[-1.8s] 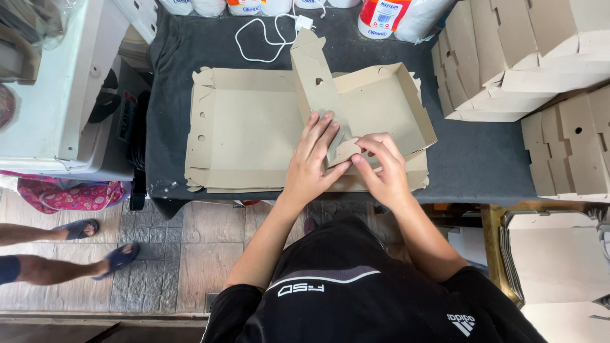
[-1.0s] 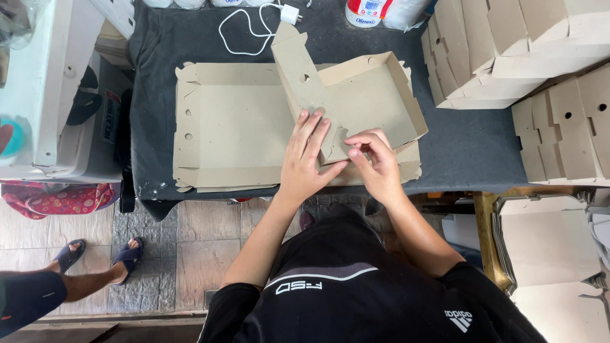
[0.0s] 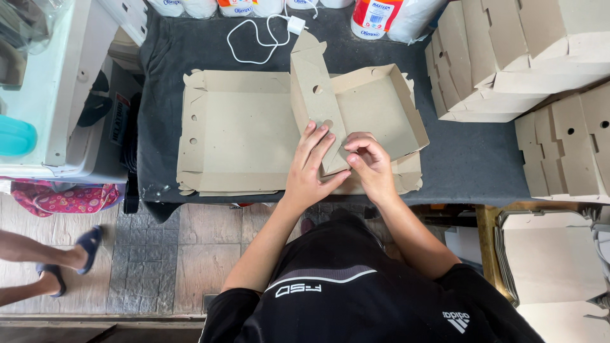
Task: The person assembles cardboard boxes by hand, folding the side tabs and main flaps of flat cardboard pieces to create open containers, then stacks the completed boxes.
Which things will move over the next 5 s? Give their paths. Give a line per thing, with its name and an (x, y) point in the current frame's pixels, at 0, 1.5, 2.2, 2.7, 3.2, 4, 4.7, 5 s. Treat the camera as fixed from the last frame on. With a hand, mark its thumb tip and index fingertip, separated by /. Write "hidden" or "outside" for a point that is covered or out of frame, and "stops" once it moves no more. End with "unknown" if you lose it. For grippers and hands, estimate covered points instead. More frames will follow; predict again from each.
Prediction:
brown cardboard pizza box: (351, 110) (323, 142) (324, 141) (320, 143) (307, 113) (289, 111) (290, 101) (291, 102)
left hand: (352, 170)/(334, 135) (318, 194)/(307, 182) (313, 186)/(297, 173) (312, 188)/(294, 175) (281, 181)/(266, 170) (256, 172)/(248, 154) (256, 180)/(249, 161) (257, 176)/(250, 159)
right hand: (349, 153)/(346, 146) (288, 44)/(269, 40) (282, 75)/(284, 62) (279, 77)/(283, 67) (279, 89)/(290, 84) (281, 85)/(265, 69) (277, 59)/(260, 58) (283, 59)/(262, 66)

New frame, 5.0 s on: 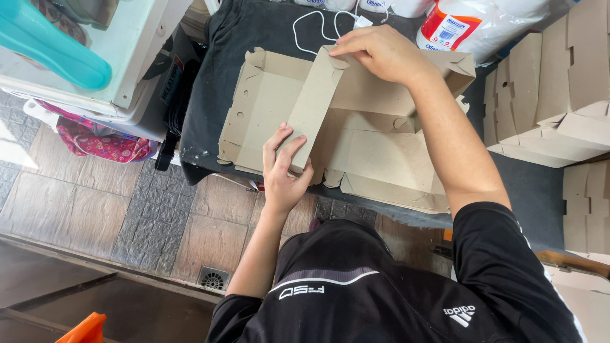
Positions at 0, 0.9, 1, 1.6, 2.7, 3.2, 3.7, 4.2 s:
brown cardboard pizza box: (355, 93) (362, 98) (364, 96) (370, 97) (376, 100) (372, 103) (374, 112) (431, 122)
left hand: (304, 158)/(304, 139) (322, 159)/(297, 132) (326, 162)/(289, 132) (323, 178)/(296, 144) (364, 163)/(347, 124) (375, 175)/(350, 135) (361, 158)/(342, 133) (379, 144)/(377, 126)
right hand: (355, 51)/(332, 53) (366, 54)/(356, 43) (398, 50)/(390, 35) (467, 92)/(475, 57) (388, 138)/(427, 113) (361, 172)/(392, 136) (418, 170)/(432, 151) (522, 194)/(536, 173)

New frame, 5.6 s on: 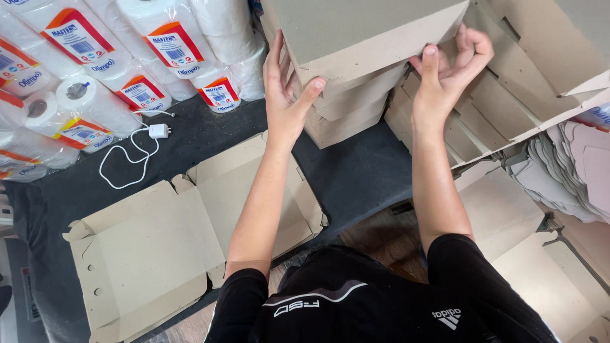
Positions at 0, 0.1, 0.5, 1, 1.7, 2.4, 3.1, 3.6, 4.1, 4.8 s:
brown cardboard pizza box: (367, 33) (364, 28) (368, 16) (365, 33) (365, 33) hidden hidden hidden hidden hidden
brown cardboard pizza box: (200, 229) (200, 229) (200, 229) (200, 229) (200, 229) (200, 229) (206, 214) (211, 225) stops
left hand: (319, 81)/(277, 35) (320, 72)/(282, 32) (324, 60)/(288, 24) (323, 86)/(296, 55) (283, 243)/(282, 220) (257, 267)/(258, 252) (246, 244)/(250, 237) (229, 245)/(233, 237) (233, 242)/(236, 234) (243, 252)/(246, 246)
right hand: (430, 47)/(466, 37) (423, 43)/(445, 35) (408, 45)/(434, 16) (393, 61)/(416, 36) (315, 167)/(316, 153) (307, 229)/(308, 217) (315, 228)/(313, 217) (323, 220)/(312, 193) (288, 204)/(299, 180) (281, 218)/(288, 187)

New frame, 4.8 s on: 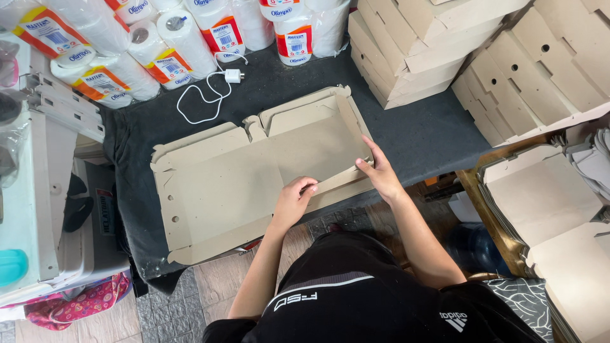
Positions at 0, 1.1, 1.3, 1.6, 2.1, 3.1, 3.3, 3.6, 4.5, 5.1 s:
brown cardboard pizza box: (272, 173) (271, 174) (271, 174) (272, 173) (272, 167) (278, 155) (274, 151) (272, 146) stops
left hand: (315, 188)/(318, 184) (316, 201)/(320, 198) (316, 199)/(320, 195) (318, 198)/(321, 194) (309, 183)/(311, 179) (294, 216)/(285, 197) (266, 225)/(263, 219) (252, 213)/(252, 214) (257, 184)/(249, 189) (261, 188)/(252, 185)
right hand: (355, 161)/(364, 135) (347, 98)/(343, 96) (340, 101)/(338, 103) (333, 106)/(334, 104) (360, 89)/(345, 95) (306, 177)/(299, 174) (305, 173)/(298, 170) (298, 163)/(295, 173) (287, 169)/(290, 162) (288, 175)/(289, 173)

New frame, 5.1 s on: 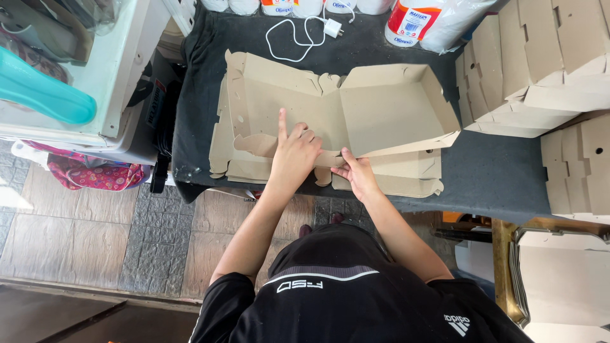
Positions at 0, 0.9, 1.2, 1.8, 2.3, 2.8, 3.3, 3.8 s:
brown cardboard pizza box: (338, 114) (337, 122) (338, 122) (364, 120) (371, 121) (370, 122) (369, 126) (372, 127)
left hand: (321, 152)/(314, 144) (281, 158)/(254, 138) (297, 155)/(286, 133) (338, 163)/(334, 142) (346, 169)/(339, 141) (343, 170)/(337, 140) (342, 173)/(336, 144) (345, 174)/(340, 146)
right hand: (342, 151)/(341, 150) (344, 164)/(337, 163) (344, 161)/(333, 173) (364, 169)/(369, 159) (358, 166)/(366, 151) (353, 170)/(354, 164) (351, 170)/(358, 165) (352, 165)/(361, 152)

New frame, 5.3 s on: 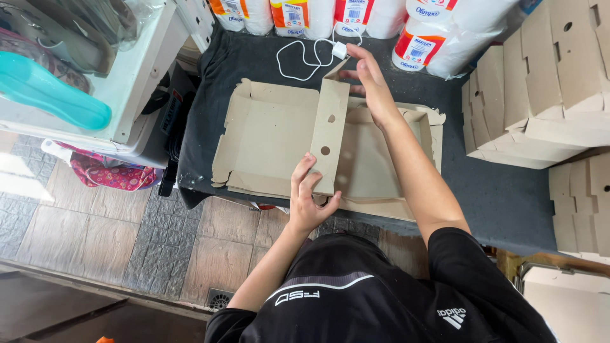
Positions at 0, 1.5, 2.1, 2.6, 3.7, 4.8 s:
brown cardboard pizza box: (360, 148) (363, 142) (365, 144) (378, 117) (370, 135) (369, 139)
left hand: (337, 189)/(321, 175) (353, 185)/(334, 172) (349, 200)/(325, 190) (311, 177)/(284, 163) (312, 189)/(307, 178) (320, 185)/(312, 173)
right hand: (361, 61)/(347, 47) (346, 86)/(346, 79) (362, 78)/(357, 76) (334, 134)/(327, 130) (361, 94)/(350, 89) (349, 103)/(345, 90)

